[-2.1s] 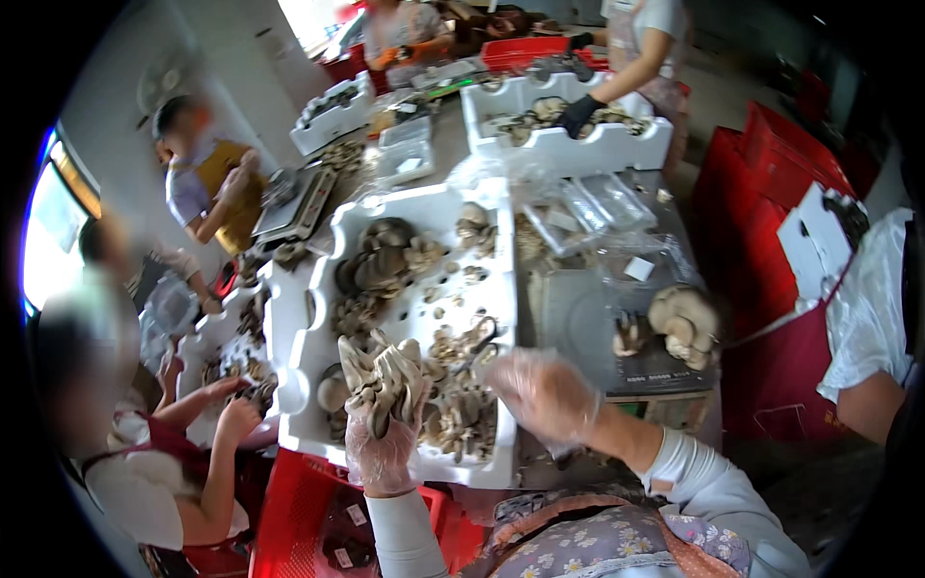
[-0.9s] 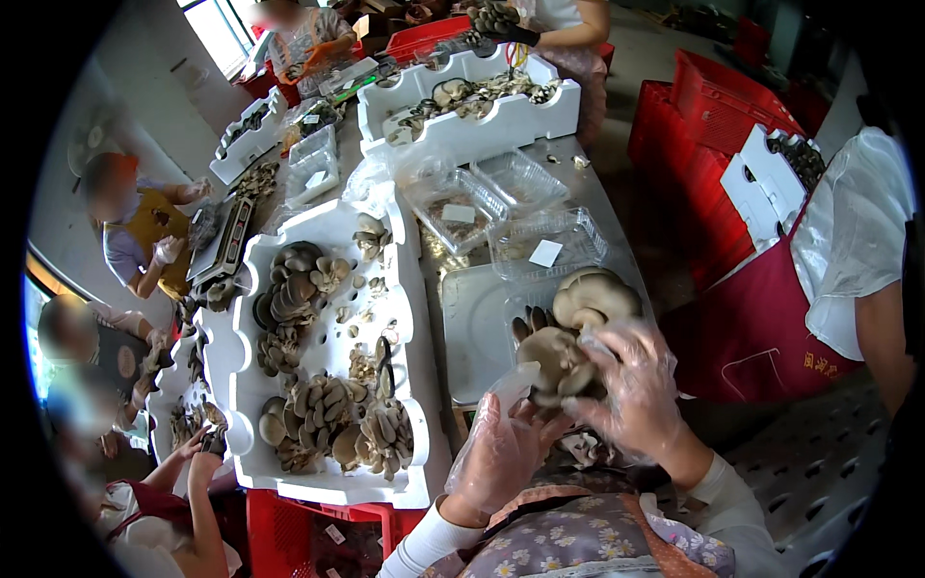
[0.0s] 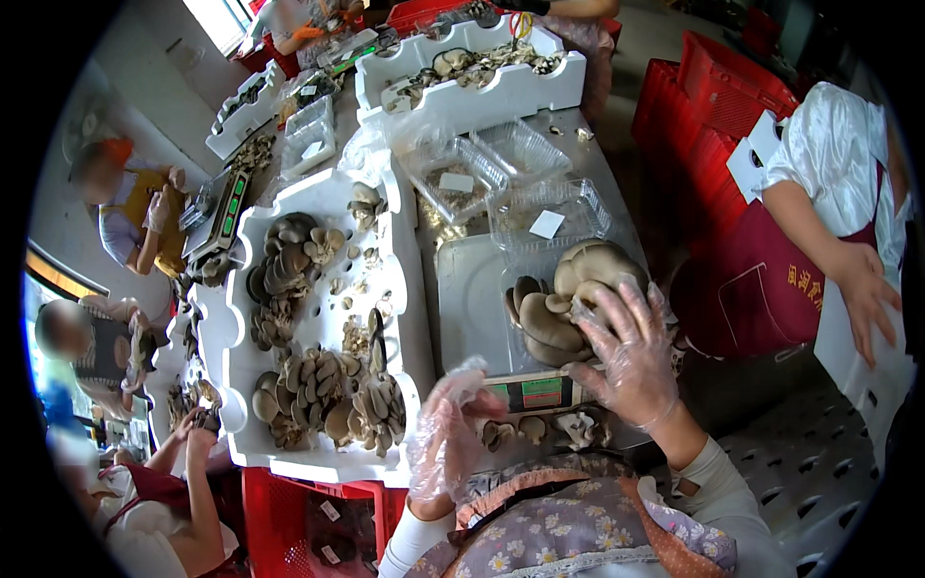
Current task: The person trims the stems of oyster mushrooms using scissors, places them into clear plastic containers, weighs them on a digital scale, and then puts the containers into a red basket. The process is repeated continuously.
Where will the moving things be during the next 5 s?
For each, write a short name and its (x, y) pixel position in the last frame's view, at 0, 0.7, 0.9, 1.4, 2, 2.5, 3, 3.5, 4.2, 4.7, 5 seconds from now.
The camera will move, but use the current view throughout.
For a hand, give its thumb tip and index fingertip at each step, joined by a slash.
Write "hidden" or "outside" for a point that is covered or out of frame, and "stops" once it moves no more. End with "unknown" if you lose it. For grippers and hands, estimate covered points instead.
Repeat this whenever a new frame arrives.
medium oyster mushroom cluster: (552, 328) (552, 328) (552, 328) (552, 328) (552, 328) (552, 328) (552, 328) (552, 328) (589, 327) (577, 339) (557, 354)
large pale oyster mushroom cluster: (598, 277) (598, 277) (598, 277) (598, 277) (598, 277) (598, 277) (598, 277) (598, 277) (618, 266) (607, 290) (596, 303)
small dark oyster mushroom cluster: (522, 295) (522, 295) (522, 295) (522, 295) (522, 295) (520, 296) (518, 297) (455, 345) (521, 457) (539, 454) (539, 454)
left hand: (448, 399)/(478, 369) (416, 300)/(412, 268) (399, 319)/(381, 285) (444, 332)/(442, 308) (514, 301)/(502, 284) (551, 293)/(529, 299) (493, 272)/(502, 272) (442, 317)/(440, 309) (513, 411)/(511, 404) (493, 317)/(478, 306) (498, 250)/(487, 232)
right hand: (575, 368)/(587, 309) (457, 420)/(462, 403) (468, 413)/(472, 399) (673, 295)/(670, 288) (585, 340)/(567, 308) (615, 342)/(597, 319) (608, 345)/(594, 319) (618, 368)/(600, 328) (671, 236)/(660, 240) (645, 277)/(636, 276) (645, 295)/(633, 300)

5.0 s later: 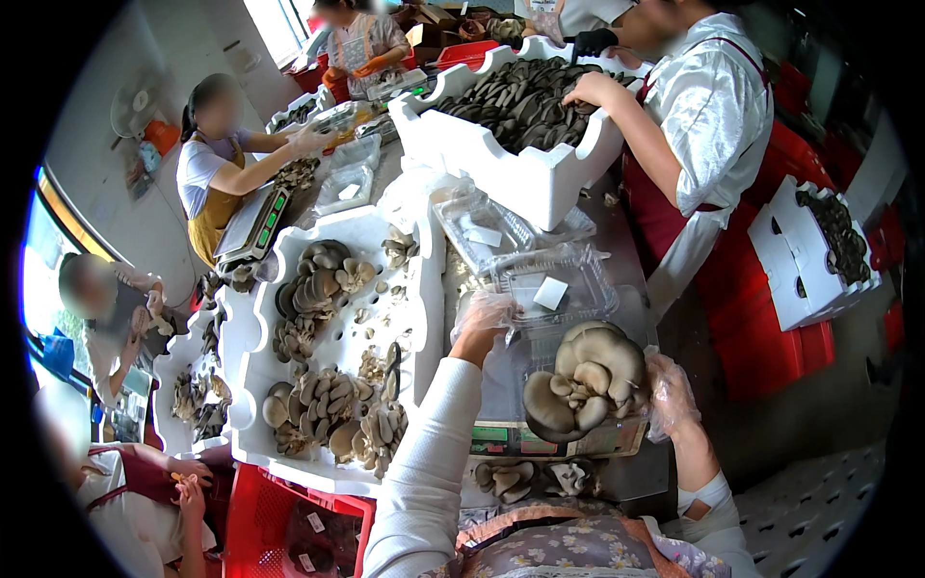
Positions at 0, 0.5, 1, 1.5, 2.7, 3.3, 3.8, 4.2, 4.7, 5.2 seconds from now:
medium oyster mushroom cluster: (556, 406) (566, 421) (567, 391) (559, 386) (541, 359) (542, 354) (542, 354) (539, 356) stops
large pale oyster mushroom cluster: (601, 363) (613, 393) (615, 368) (607, 371) (601, 355) (599, 356) stops
clear labeled clamshell container: (567, 334) (583, 388) (587, 376) (578, 368) (573, 357) (573, 355) (573, 357) stops
left hand: (515, 305)/(508, 287) (517, 413)/(535, 370) (557, 438)/(544, 387) (551, 430)/(550, 375) (523, 389)/(495, 347) (521, 383)/(498, 371) (484, 358)/(511, 377) (497, 371)/(493, 375) (494, 377)/(490, 364) (496, 385)/(489, 363)
right hand: (646, 359)/(635, 363) (661, 367)/(644, 366) (681, 362)/(648, 362) (654, 372)/(641, 372) (645, 383)/(637, 383) (633, 400)/(637, 409) (633, 395)/(641, 396) (627, 402)/(631, 401) (612, 417)/(612, 421) (611, 421)/(608, 425)

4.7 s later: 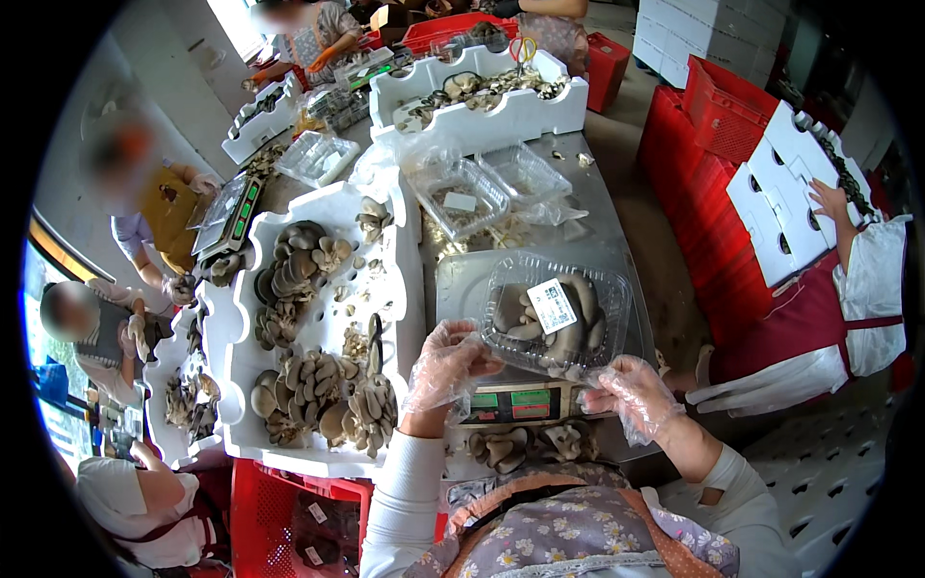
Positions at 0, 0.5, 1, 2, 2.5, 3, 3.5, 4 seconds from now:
medium oyster mushroom cluster: (520, 318) (519, 321) (516, 319) (512, 326) (498, 334) (526, 335) (509, 315) (520, 315)
large pale oyster mushroom cluster: (575, 318) (577, 316) (575, 308) (566, 312) (546, 307) (554, 290) (541, 292) (559, 299)
clear labeled clamshell container: (554, 316) (555, 319) (547, 312) (530, 308) (491, 291) stops
left hand: (479, 341)/(473, 329) (481, 349)/(472, 328) (485, 353)/(475, 336) (477, 307)/(457, 282) (514, 354)/(464, 303) (516, 361)/(526, 319) (505, 351)/(518, 309) (512, 343)/(535, 316)
right hand: (603, 375)/(604, 379) (603, 379)/(600, 384) (605, 370)/(604, 375) (595, 322)/(616, 296) (541, 319)/(572, 271) (556, 302)/(578, 253) (552, 331)/(551, 275) (592, 273)/(593, 242)

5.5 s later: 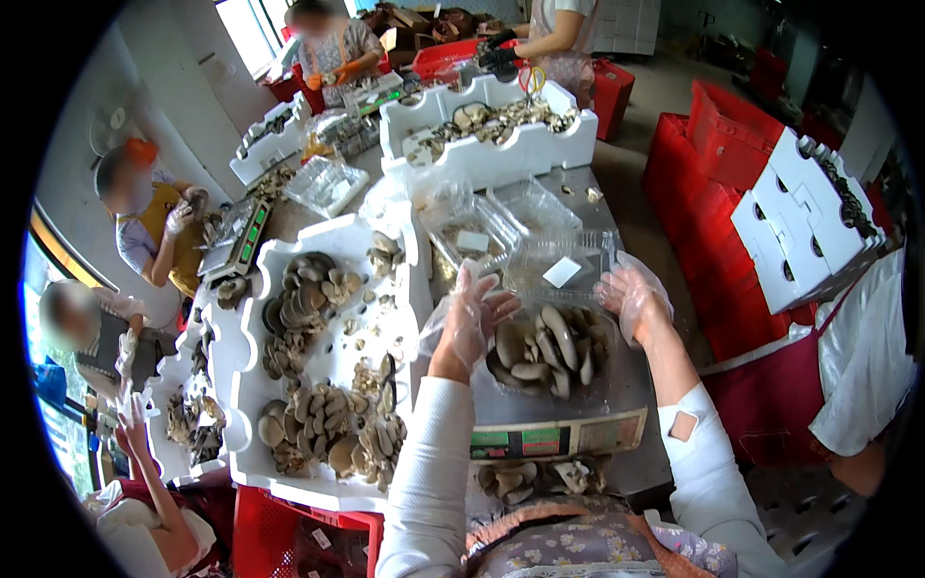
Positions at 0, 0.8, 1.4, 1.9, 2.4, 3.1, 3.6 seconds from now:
medium oyster mushroom cluster: (519, 355) (519, 364) (521, 371) (518, 357) (499, 339) (490, 346) (492, 368)
large pale oyster mushroom cluster: (569, 344) (574, 360) (575, 360) (562, 335) (555, 316) (547, 331) (537, 352)
clear labeled clamshell container: (555, 318) (547, 362) (546, 365) (532, 351) (515, 343) (518, 344) (518, 356)
left hand: (459, 268)/(492, 278) (481, 395)/(479, 373) (487, 405)/(480, 389) (491, 397)/(487, 394) (468, 392)/(464, 381) (474, 396)/(469, 388) (548, 470)/(527, 446)
right hand: (629, 264)/(613, 270) (616, 404)/(616, 398) (605, 409)/(605, 416) (619, 353)/(614, 369) (637, 343)/(624, 349) (617, 347)/(614, 354) (653, 378)/(644, 374)

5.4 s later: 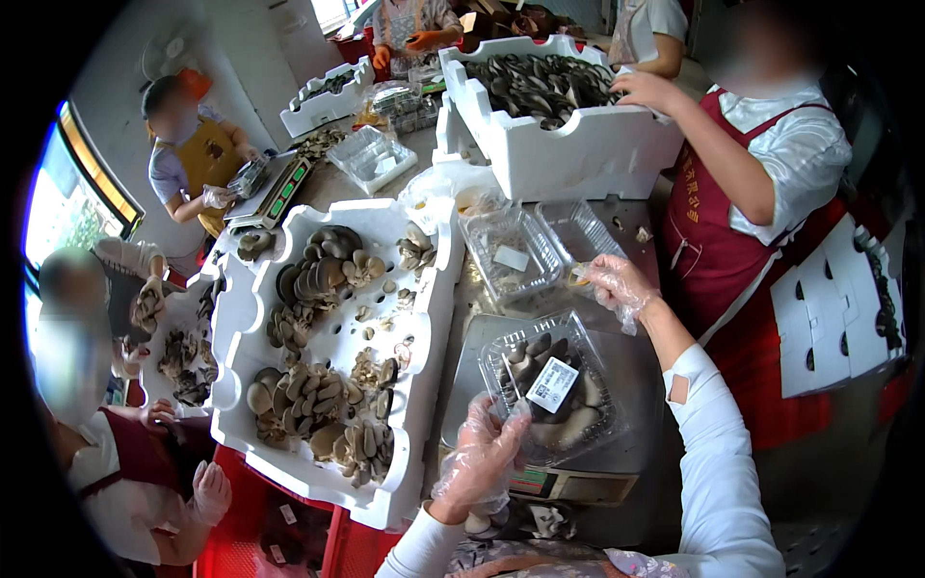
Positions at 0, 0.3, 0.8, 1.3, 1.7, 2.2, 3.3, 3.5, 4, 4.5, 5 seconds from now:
medium oyster mushroom cluster: (564, 426) (567, 426) (567, 426) (582, 468) (589, 477) hidden hidden hidden hidden hidden hidden
large pale oyster mushroom cluster: (539, 364) (556, 372) (556, 372) (545, 408) (550, 414) (571, 452) hidden hidden hidden hidden hidden
clear labeled clamshell container: (551, 387) (556, 391) (556, 391) (563, 431) (569, 438) (588, 476) outside outside outside (270, 576) (280, 574)
yellow rubber band: (580, 273) (579, 282) (538, 310) (536, 362) (554, 403) (585, 466) hidden hidden hidden hidden hidden
left hand: (521, 417)/(502, 399) (529, 365)/(488, 322) (461, 273)/(472, 275) (483, 371)/(477, 375) (499, 425)/(479, 407) (576, 511)/(543, 460) outside outside outside (259, 573)/(260, 569) (286, 575)/(298, 576)
right hand: (581, 274)/(585, 280) (587, 278)/(588, 279) (576, 303)/(584, 301) (577, 329)/(587, 326) (588, 378)/(594, 382) (618, 463)/(596, 427) (436, 545)/(449, 545) (437, 547)/(450, 549) (411, 561)/(421, 560) (412, 572)/(421, 567) outside/(310, 562)

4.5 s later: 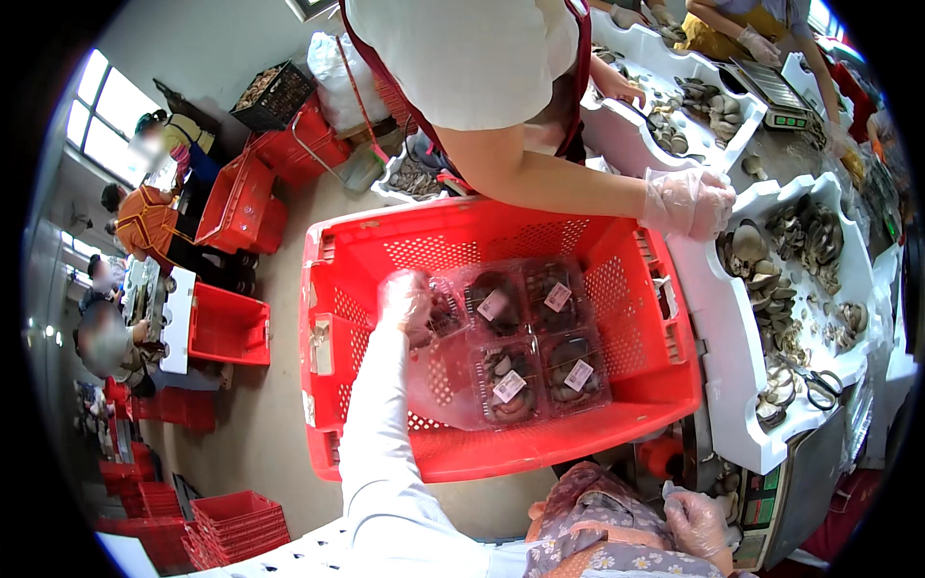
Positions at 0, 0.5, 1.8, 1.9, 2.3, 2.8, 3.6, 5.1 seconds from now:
clear labeled clamshell container: (431, 311) (420, 304) hidden hidden (450, 311) stops
clear labeled clamshell container: hidden hidden (858, 394) (857, 391) (855, 387) (840, 392) (835, 392) (867, 412)
left hand: (423, 295)/(426, 291) (426, 314)/(431, 325) (792, 482)/(787, 473) (793, 499)/(789, 488) (785, 501)/(781, 490) (792, 474)/(784, 468) (802, 474)/(792, 470) (835, 447)/(843, 434)
right hand: (672, 504)/(671, 501) (608, 444)/(611, 407) (834, 404)/(833, 405) (833, 404)/(831, 404) (832, 399)/(831, 399) (814, 394)/(813, 392) (806, 388)/(806, 387) (865, 436)/(863, 440)

